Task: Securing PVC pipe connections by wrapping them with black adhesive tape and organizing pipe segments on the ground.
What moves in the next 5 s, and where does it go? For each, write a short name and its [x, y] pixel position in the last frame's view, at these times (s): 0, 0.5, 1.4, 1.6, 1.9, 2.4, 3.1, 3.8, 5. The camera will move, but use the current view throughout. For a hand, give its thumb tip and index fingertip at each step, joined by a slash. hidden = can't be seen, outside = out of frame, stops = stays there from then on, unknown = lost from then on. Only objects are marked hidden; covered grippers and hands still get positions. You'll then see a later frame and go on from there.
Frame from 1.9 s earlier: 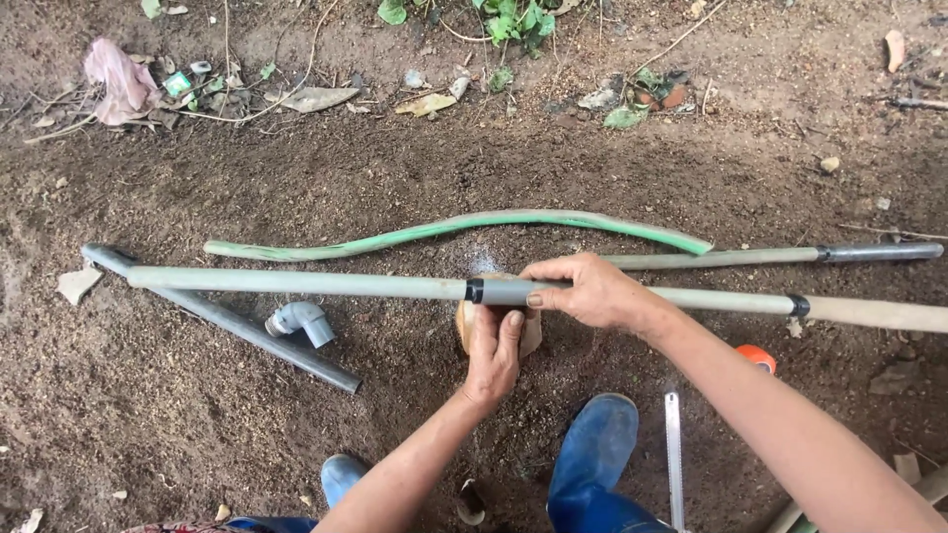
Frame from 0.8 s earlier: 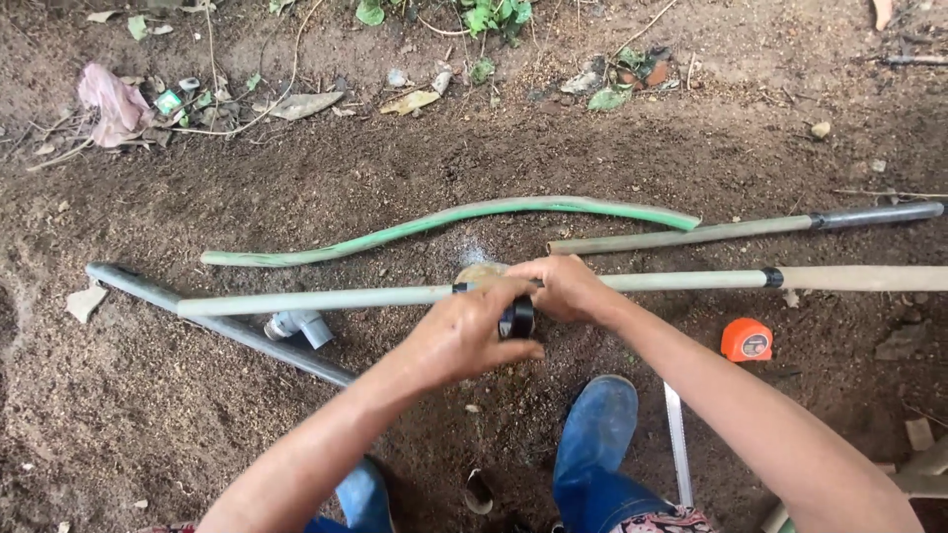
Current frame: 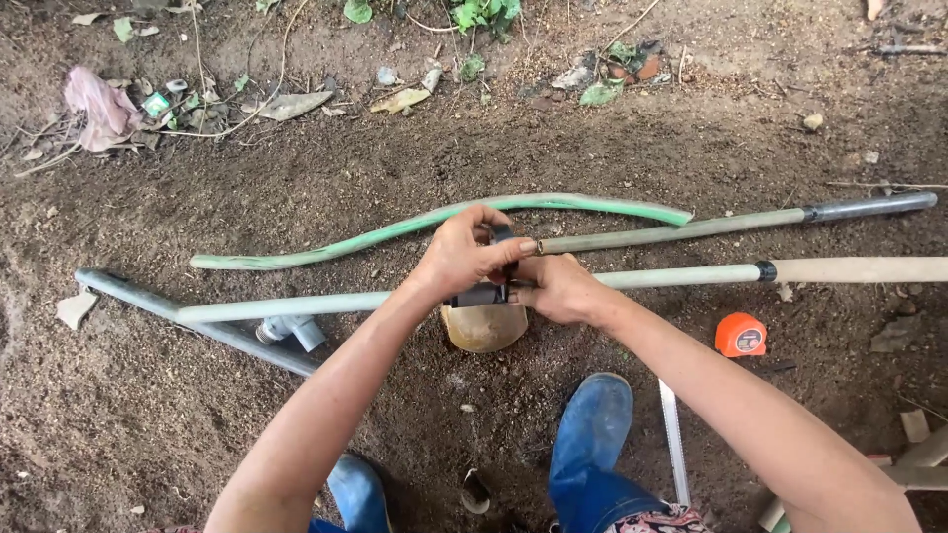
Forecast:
black adhesive tape roll: [501, 241] [498, 248] [499, 247] [503, 251] [508, 259] [510, 263] [502, 301] [511, 307] [541, 292]
left hand: [528, 244]/[503, 226] [514, 229]/[493, 233] [536, 240]/[506, 244] [545, 245]/[511, 248] [482, 270]/[466, 276] [469, 310]/[465, 289] [501, 287]/[484, 262] [511, 286]/[493, 262] [525, 292]/[501, 271]
right hand: [512, 303]/[506, 291] [518, 312]/[501, 288] [519, 308]/[503, 287] [516, 311]/[507, 293] [516, 308]/[495, 280] [525, 299]/[492, 267] [528, 293]/[503, 273] [493, 324]/[503, 302] [532, 328]/[547, 330]

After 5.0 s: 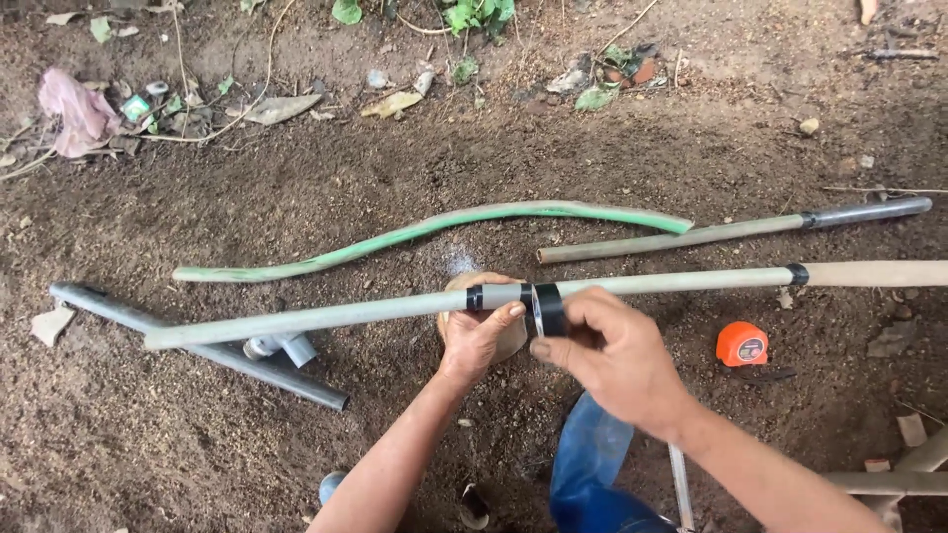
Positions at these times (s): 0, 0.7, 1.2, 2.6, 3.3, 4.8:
black adhesive tape roll: [547, 311] [519, 243] [514, 274] [535, 320] [572, 310] [507, 256]
left hand: [528, 306]/[503, 285] [532, 312]/[510, 287] [533, 320]/[512, 290] [524, 288]/[503, 260] [528, 308]/[506, 273] [529, 312]/[508, 282]
right hand: [537, 348]/[553, 350] [491, 229]/[515, 243] [485, 274]/[501, 277] [520, 345]/[530, 339] [560, 341]/[564, 338] [491, 221]/[517, 243]

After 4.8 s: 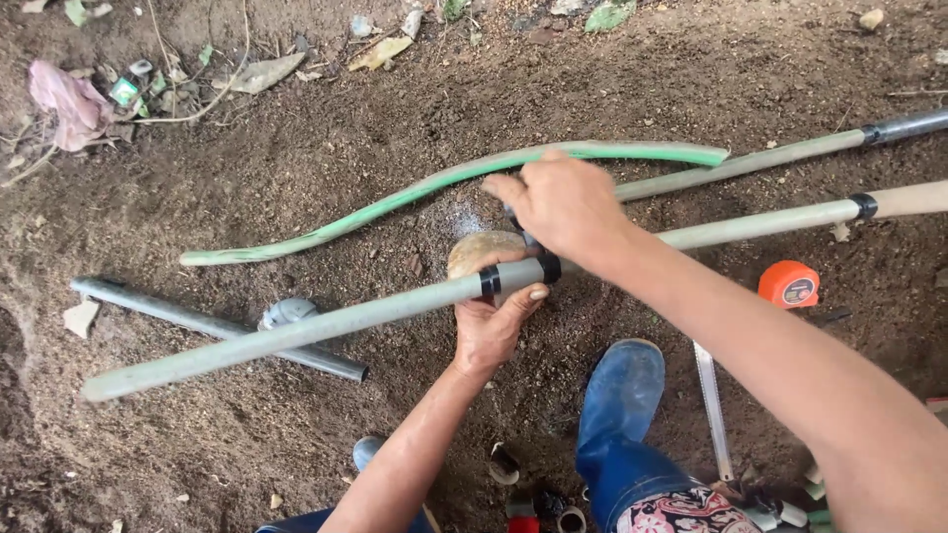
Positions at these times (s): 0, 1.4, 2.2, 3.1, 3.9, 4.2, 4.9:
long pale hose with taped gray coupling: [524, 274] [527, 248] [535, 251] [532, 252] [532, 256] [534, 256] [535, 248]
black adhesive tape roll: [521, 222] [564, 277] [554, 298] [559, 298] [557, 282] [561, 281] [565, 307]
left hand: [546, 287]/[522, 253] [545, 259]/[524, 230] [556, 260]/[532, 236] [550, 260]/[528, 237] [540, 254]/[527, 242] [539, 255]/[529, 242] [551, 256]/[527, 232]
right hand: [500, 184]/[532, 206] [558, 295]/[552, 249] [559, 279]/[548, 259] [555, 273]/[545, 261] [554, 249]/[541, 243] [549, 230]/[544, 226] [561, 285]/[551, 286]

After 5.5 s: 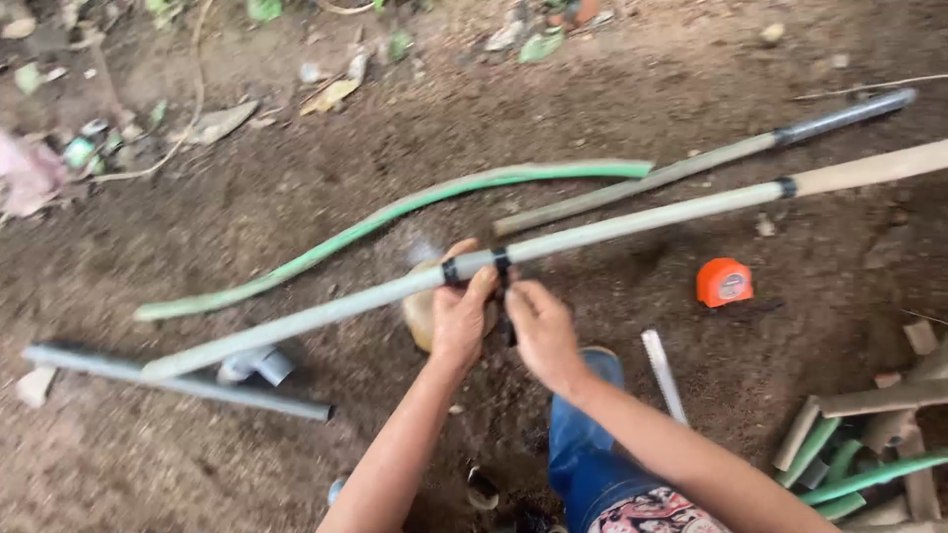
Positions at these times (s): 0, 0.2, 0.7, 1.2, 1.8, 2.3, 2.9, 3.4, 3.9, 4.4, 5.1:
long pale hose with taped gray coupling: [481, 264] [484, 265] [501, 268] [499, 266] [514, 268] stops
black adhesive tape roll: [511, 318] [518, 315] [541, 279] [537, 285] [532, 316] stops
steel ruler: [667, 385] [667, 385] [700, 392] [682, 396] [685, 428] [649, 313] [636, 287] [626, 280] [632, 272] [630, 277] [623, 271]
left hand: [495, 269]/[472, 241] [487, 267]/[466, 242] [498, 257]/[494, 265] [519, 289]/[490, 262] [526, 298]/[510, 291] [532, 299]/[527, 296] [535, 301]/[534, 301] [533, 298]/[530, 299] [533, 298]/[530, 299] [531, 297]/[522, 294] [528, 296]/[519, 292]
right hand: [507, 296]/[496, 297] [516, 299]/[506, 291] [690, 395]/[707, 387] [686, 427]/[702, 419] [684, 429]/[692, 430] [671, 331]/[663, 324] [652, 294]/[643, 294] [646, 284]/[635, 288] [651, 277]/[643, 283] [647, 281]/[641, 287] [641, 276]/[631, 282]

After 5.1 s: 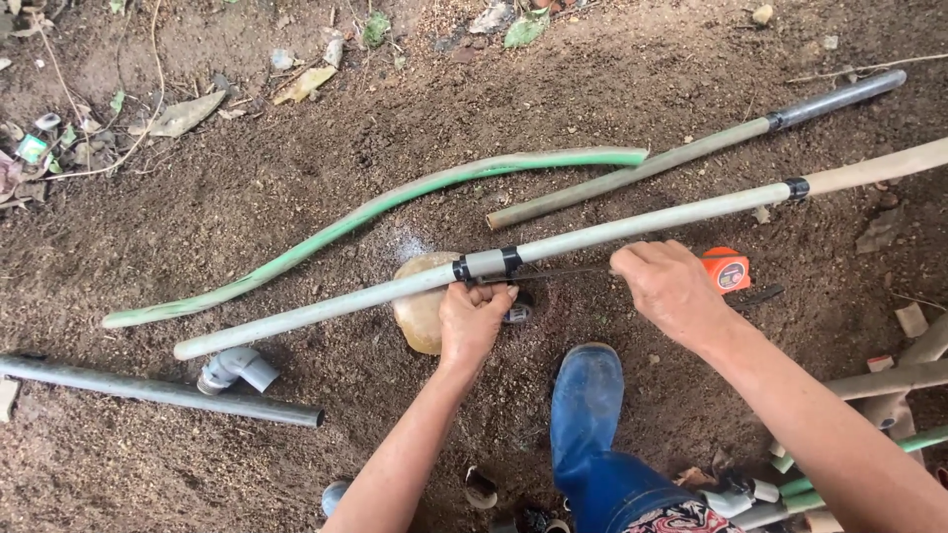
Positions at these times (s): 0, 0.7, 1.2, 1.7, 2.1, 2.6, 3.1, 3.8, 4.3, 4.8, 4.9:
steel ruler: [615, 268] [636, 279] [608, 273] [619, 273] [639, 278] [620, 271] [644, 281] [631, 281] [629, 286] [635, 289] [640, 290]
left hand: [514, 291]/[503, 287] [517, 295]/[514, 295] [513, 295]/[503, 289] [515, 296]/[514, 296] [519, 298]/[519, 297] [515, 297]/[507, 293] [513, 301]/[506, 293] [519, 302]/[516, 305] stops
right hand: [628, 264]/[619, 271] [648, 269]/[647, 279] [621, 270]/[605, 273] [636, 264]/[622, 267] [655, 270]/[652, 280] [636, 265]/[623, 267] [665, 276]/[644, 277] [644, 276]/[637, 282] [644, 279]/[636, 284] [650, 282]/[639, 287] [662, 286]/[651, 290]

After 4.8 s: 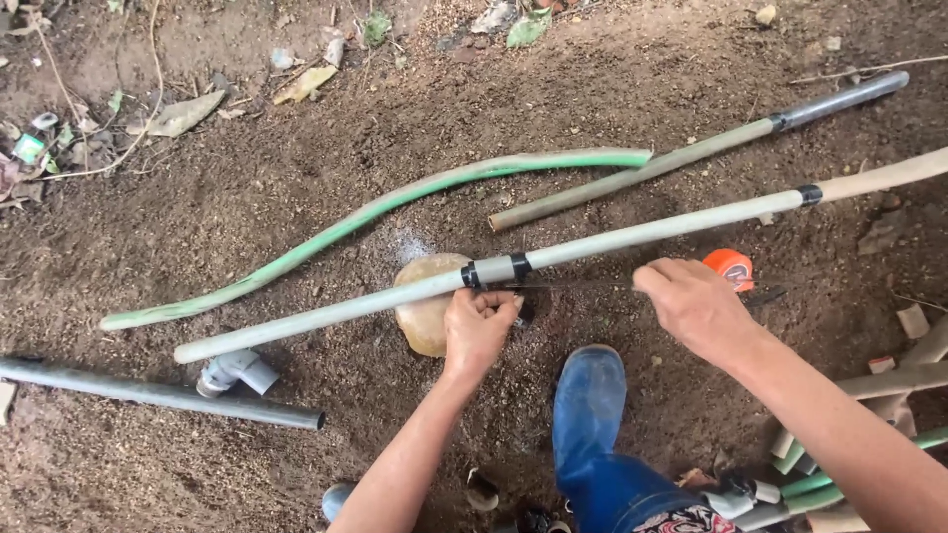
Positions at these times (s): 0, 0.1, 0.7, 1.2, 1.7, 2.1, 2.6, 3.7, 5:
long pale hose with taped gray coupling: [501, 268] [500, 269] [501, 265] [505, 268] [503, 270] [506, 268] [506, 267] [492, 231] [500, 222]
black adhesive tape roll: [523, 311] [523, 312] [524, 314] [526, 317] [525, 317] [529, 316] [528, 318] [526, 315] [675, 304]
steel ruler: [637, 289] [642, 290] [632, 291] [640, 302] [630, 294] [629, 297] [657, 316] [647, 338] [672, 378]
left hand: [522, 304]/[521, 304] [522, 304]/[519, 302] [521, 305]/[519, 304] [520, 305]/[515, 303] [523, 304]/[521, 306] [521, 304]/[514, 300] [522, 302]/[512, 300] [520, 310]/[505, 279] [398, 258]/[394, 235]
right hand: [652, 282]/[641, 286] [664, 286]/[653, 290] [650, 288]/[642, 294] [657, 295]/[654, 304] [643, 292]/[638, 300] [643, 294]/[638, 299] [676, 317]/[672, 322] [655, 307]/[670, 289] [673, 319]/[687, 289]

